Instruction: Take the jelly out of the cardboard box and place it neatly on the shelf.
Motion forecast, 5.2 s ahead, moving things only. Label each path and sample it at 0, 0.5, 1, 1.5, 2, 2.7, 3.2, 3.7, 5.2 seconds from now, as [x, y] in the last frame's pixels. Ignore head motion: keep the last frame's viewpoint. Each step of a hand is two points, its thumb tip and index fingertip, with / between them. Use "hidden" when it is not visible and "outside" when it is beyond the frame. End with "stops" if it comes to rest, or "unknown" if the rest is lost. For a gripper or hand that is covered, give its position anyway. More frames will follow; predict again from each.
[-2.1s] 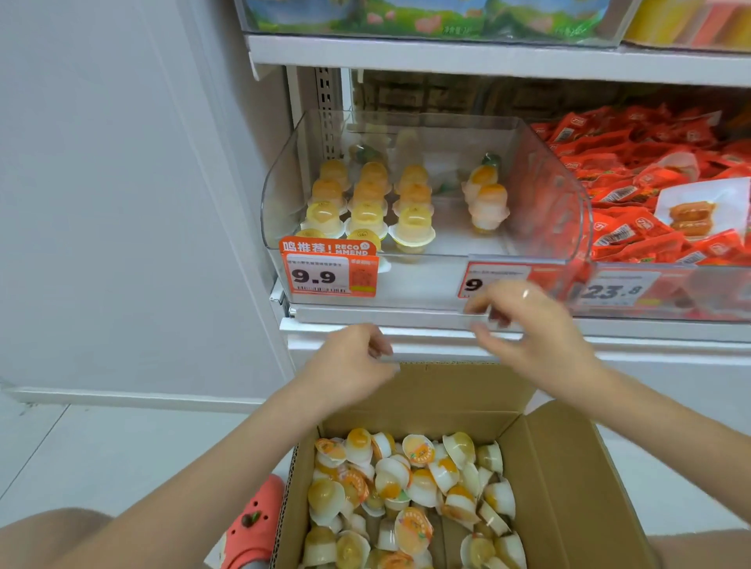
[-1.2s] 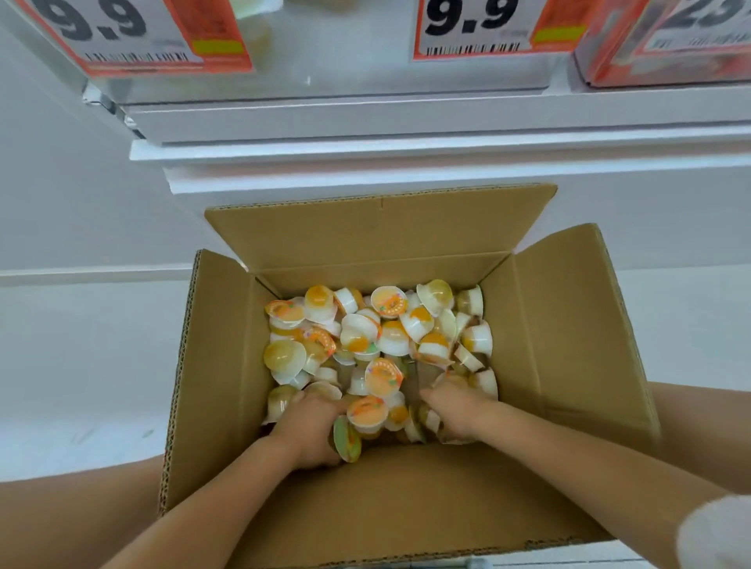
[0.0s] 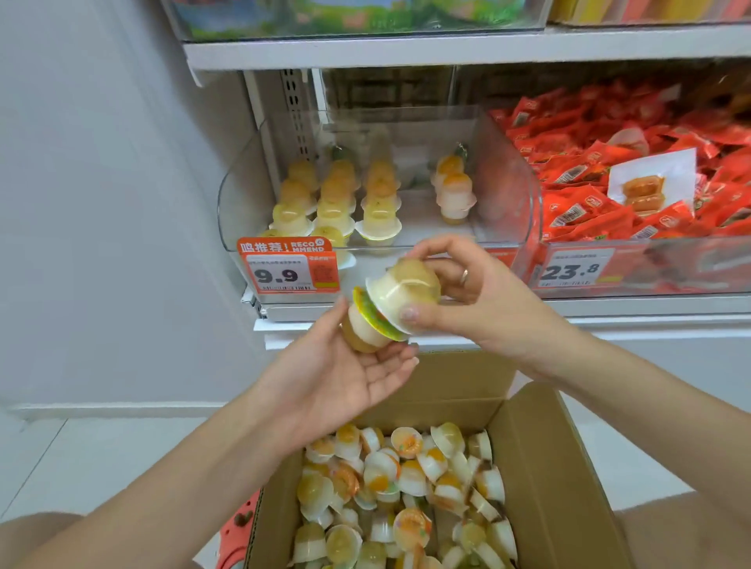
yellow jelly cup with green lid: [368, 323] [375, 323] [374, 209] [380, 271] [382, 276] [377, 267] stops
yellow jelly cup: [405, 291] [403, 291] [400, 192] [374, 246] [375, 247] stops
orange and white jelly cup: [411, 528] [411, 528] [411, 528] [411, 528] [411, 528] [411, 528] [411, 528] hidden [416, 297]
orange and white jelly cup: hidden hidden hidden hidden hidden [445, 494] [444, 485] [456, 506] [457, 285]
left hand: [351, 292]/[404, 311] [383, 279]/[417, 296] [330, 294]/[321, 294] [323, 288]/[321, 290] [325, 292]/[317, 284] [340, 471]/[347, 460] [346, 516]/[349, 492] [441, 503]/[409, 499] [439, 262]/[460, 302]
right hand: [405, 314]/[404, 265] [387, 342]/[378, 278] [396, 228]/[380, 181] [376, 275]/[351, 243] [379, 274]/[348, 235] [465, 456]/[453, 443] [429, 478]/[454, 480] [446, 481]/[456, 485] [427, 327]/[422, 261]

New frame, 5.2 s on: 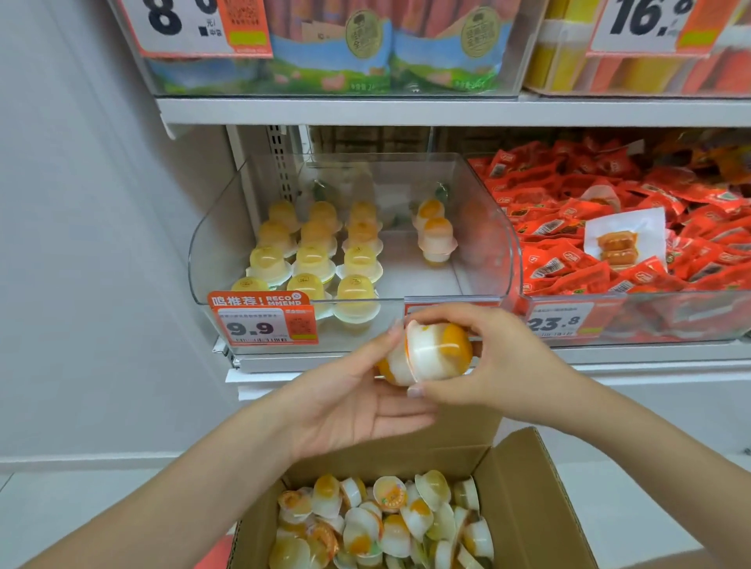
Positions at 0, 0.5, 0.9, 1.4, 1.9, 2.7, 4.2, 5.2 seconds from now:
orange and white jelly cup: [397, 361] [388, 205] [390, 226] [392, 234] stops
orange and white jelly cup: [439, 351] [399, 189] [393, 212] [393, 219] stops
orange and white jelly cup: hidden hidden hidden hidden hidden hidden [377, 416] [385, 330]
orange and white jelly cup: hidden hidden hidden hidden hidden hidden [441, 376] [432, 318]
left hand: [419, 328]/[442, 362] [327, 339]/[337, 332] [343, 343]/[343, 329] [361, 361]/[354, 327] [353, 401]/[354, 367] outside/[323, 562] [366, 388]/[409, 430] [382, 355]/[403, 370]
right hand: [408, 392]/[403, 321] [391, 219]/[393, 186] [394, 233]/[384, 208] [394, 242]/[388, 219] [440, 208]/[421, 205] outside/[435, 563] [433, 372]/[432, 347] [396, 367]/[400, 295]

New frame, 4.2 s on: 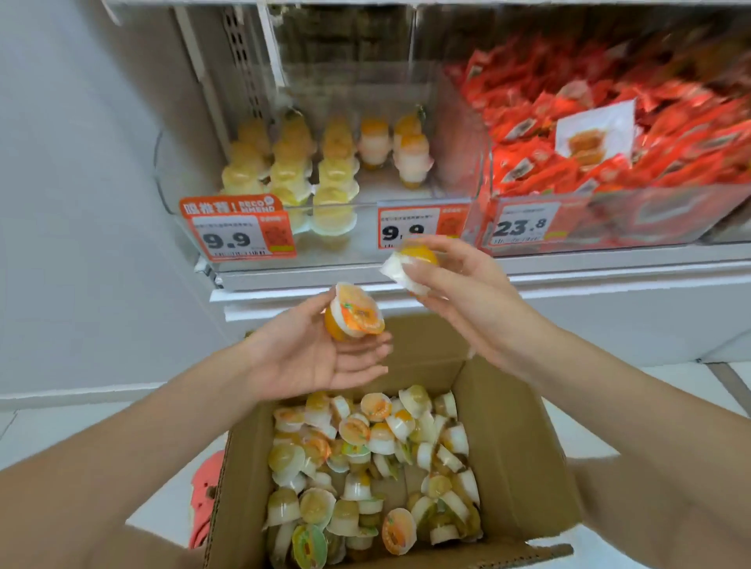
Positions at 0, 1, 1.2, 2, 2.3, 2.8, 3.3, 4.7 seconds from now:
orange and white jelly cup: [353, 313] [354, 217] [372, 120] [371, 176] stops
orange and white jelly cup: [410, 267] [398, 202] [397, 100] [374, 159] stops
orange and white jelly cup: hidden hidden hidden hidden hidden hidden [364, 431] [381, 433]
left hand: [342, 289]/[383, 324] [348, 234]/[374, 263] [303, 259]/[290, 239] [285, 240]/[279, 239] [287, 239]/[281, 238] [291, 249]/[281, 235] [313, 389]/[312, 383] [368, 416]/[344, 416]
right hand: [402, 262]/[402, 244] [363, 250]/[366, 183] [375, 149]/[378, 89] [375, 186]/[368, 165] [377, 185]/[368, 162] [391, 158]/[367, 144] [421, 354]/[391, 355] [375, 451]/[381, 417]

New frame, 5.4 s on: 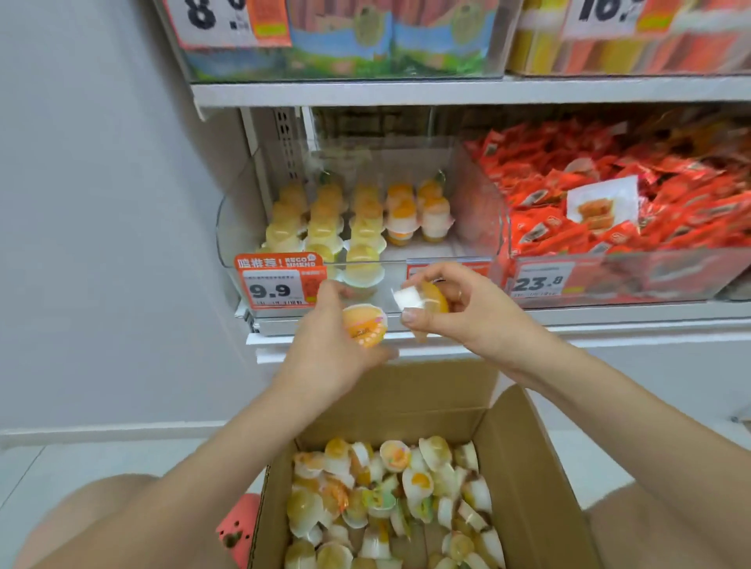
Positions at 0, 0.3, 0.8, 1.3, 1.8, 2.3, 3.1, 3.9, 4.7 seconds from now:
orange and white jelly cup: [364, 325] [377, 307] [374, 315] [377, 322] [404, 209] [400, 251] [404, 255] [404, 255] hidden
orange and white jelly cup: [420, 302] [405, 282] [402, 290] [407, 301] [434, 189] [404, 236] stops
left hand: [399, 343]/[356, 290] [421, 332]/[382, 269] [413, 326]/[383, 284] [416, 336]/[390, 281] [359, 291]/[350, 246] [326, 292]/[325, 254] [339, 295]/[333, 265] [361, 476]/[368, 469] [406, 463]/[392, 439]
right hand: [397, 320]/[402, 289] [386, 314]/[394, 258] [392, 330]/[383, 267] [394, 325]/[377, 285] [402, 212]/[415, 184] [395, 262]/[401, 233] [405, 244]/[409, 210] [438, 493]/[429, 459] [412, 469]/[435, 471]

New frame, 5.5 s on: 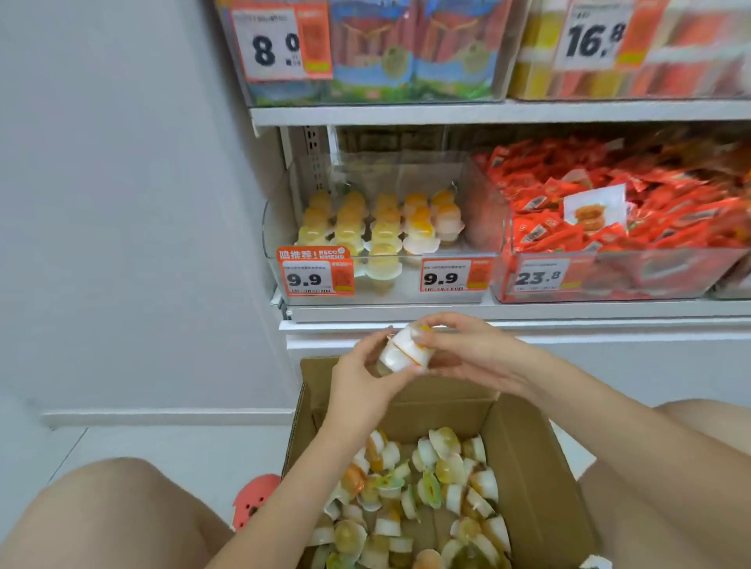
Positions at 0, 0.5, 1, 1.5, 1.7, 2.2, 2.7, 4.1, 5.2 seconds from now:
orange and white jelly cup: [395, 357] [401, 319] [419, 241] [418, 274] stops
orange and white jelly cup: [414, 341] [431, 295] [429, 224] [423, 258] stops
orange and white jelly cup: [428, 561] [428, 561] [428, 561] [428, 561] [428, 561] [428, 561] [428, 561] [437, 364] [453, 356]
left hand: [422, 368]/[397, 329] [441, 332]/[414, 270] [358, 259]/[339, 257] [360, 264]/[340, 257] [360, 266]/[340, 257] [362, 267]/[341, 256] [385, 389]/[376, 379] [392, 328]/[400, 330] [352, 457]/[327, 450]
right hand: [408, 336]/[407, 332] [412, 318]/[412, 293] [433, 250]/[413, 224] [432, 256]/[402, 260] [431, 256]/[400, 259] [439, 255]/[402, 253] [459, 390]/[453, 385] [434, 389]/[445, 353] [450, 378]/[449, 345]

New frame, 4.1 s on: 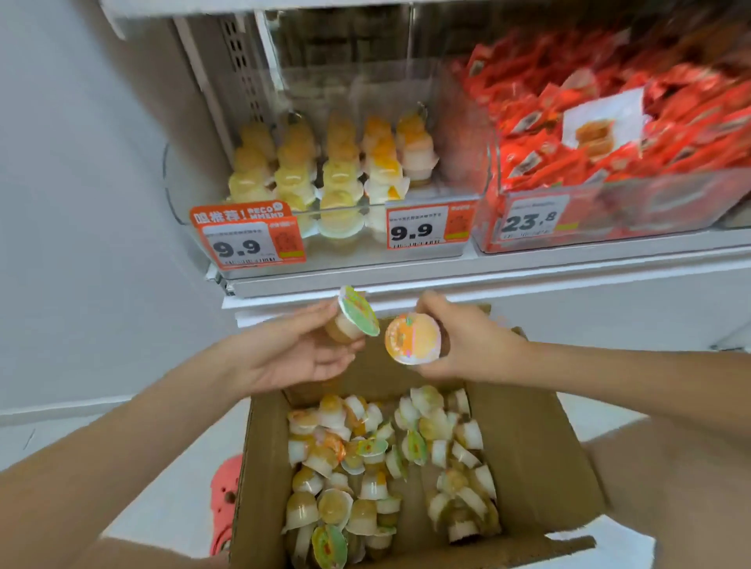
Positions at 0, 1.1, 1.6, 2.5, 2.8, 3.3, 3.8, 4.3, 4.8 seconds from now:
orange and white jelly cup: [413, 338] [431, 313] [422, 299] [413, 295] [412, 299] [440, 104] [420, 169] [417, 179] [422, 177]
orange and white jelly cup: [303, 421] hidden [337, 386] [374, 320] [371, 325] [411, 128] [423, 191] [420, 199] [420, 197]
left hand: [351, 310]/[366, 304] [332, 427]/[305, 422] [352, 402]/[328, 370] [384, 294]/[414, 299] [397, 287]/[410, 294] [338, 261]/[320, 257] [337, 271]/[315, 258] [338, 269]/[315, 258] [333, 294]/[315, 273]
right hand: [411, 369]/[422, 325] [429, 355]/[426, 314] [414, 337]/[414, 295] [390, 341]/[373, 274] [393, 355]/[369, 275] [424, 155]/[417, 96] [435, 199]/[409, 162] [430, 206]/[409, 171] [431, 166]/[402, 151]

